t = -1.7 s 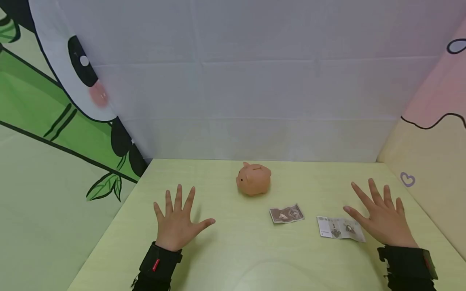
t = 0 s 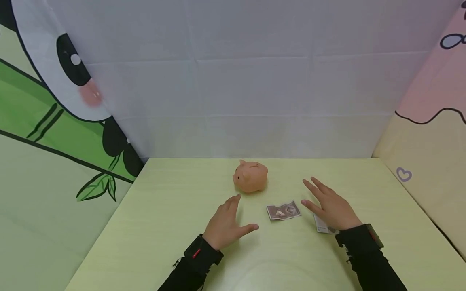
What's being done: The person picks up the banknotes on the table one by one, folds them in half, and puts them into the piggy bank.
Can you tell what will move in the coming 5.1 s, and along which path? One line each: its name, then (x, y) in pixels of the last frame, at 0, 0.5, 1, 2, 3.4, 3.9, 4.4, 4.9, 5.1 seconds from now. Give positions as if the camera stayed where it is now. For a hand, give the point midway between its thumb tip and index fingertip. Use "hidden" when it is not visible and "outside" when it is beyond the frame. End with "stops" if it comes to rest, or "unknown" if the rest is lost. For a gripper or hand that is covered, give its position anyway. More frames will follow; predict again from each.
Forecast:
small brown banknote: (283, 211) (283, 211) (283, 211) (283, 212) (276, 195) (270, 189) stops
left hand: (242, 209) (255, 213) (264, 214) (267, 212) (255, 196) (248, 192) (245, 191) (250, 195) (251, 195)
right hand: (297, 192) (294, 195) (292, 205) (289, 210) (286, 194) (279, 189) (275, 188) (272, 190) (271, 191)

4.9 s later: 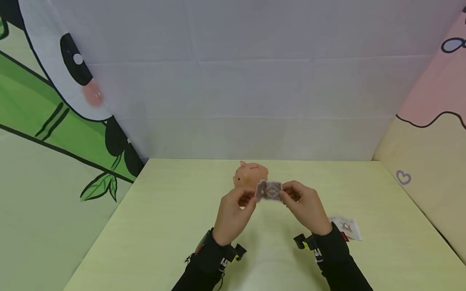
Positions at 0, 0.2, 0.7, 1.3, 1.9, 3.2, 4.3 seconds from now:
left hand: (251, 196) (252, 197) (258, 199) (261, 200) (263, 201) (256, 197) (253, 197)
right hand: (272, 192) (271, 193) (268, 194) (263, 196) (262, 198) (268, 195) (268, 195)

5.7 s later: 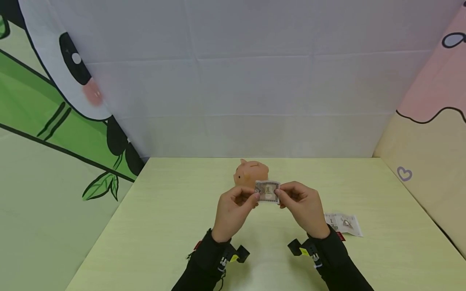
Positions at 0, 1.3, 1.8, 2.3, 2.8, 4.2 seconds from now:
left hand: (252, 195) (261, 200) stops

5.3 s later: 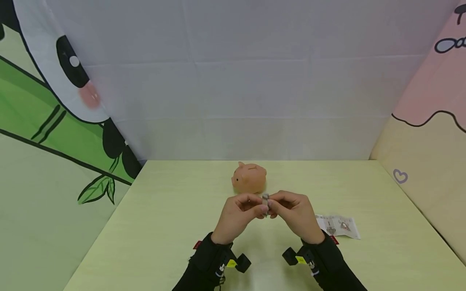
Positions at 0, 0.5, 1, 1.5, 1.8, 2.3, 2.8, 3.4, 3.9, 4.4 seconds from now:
small brown banknote: (266, 203) (266, 203) (266, 203) (267, 204) (267, 204) (270, 202) stops
left hand: (260, 205) (260, 205) (259, 205) (260, 206) (261, 206) (262, 206) (261, 207) (260, 205) (247, 181) (237, 170)
right hand: (261, 203) (261, 202) (261, 200) (262, 202) (262, 203) (264, 199) (264, 200) (266, 199) stops

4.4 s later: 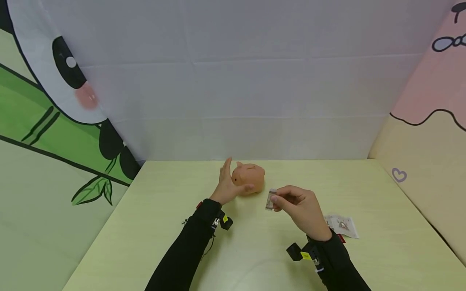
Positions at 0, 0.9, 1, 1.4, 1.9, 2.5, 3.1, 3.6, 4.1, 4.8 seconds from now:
small brown banknote: (270, 200) (269, 200) (269, 200) (270, 200) (271, 200) (271, 199) (272, 196) (268, 197) (263, 202) (261, 206)
pink piggy bank: (248, 178) (248, 178) (248, 179) (250, 181) (253, 188) (253, 197) (256, 209) (259, 218) stops
left hand: (235, 170) (238, 172) (238, 172) (239, 175) (241, 181) (244, 190) (249, 204) (249, 211) stops
right hand: (266, 198) (266, 199) (266, 200) (266, 200) (267, 199) (267, 197) (267, 195) (264, 196) (257, 201) (255, 206)

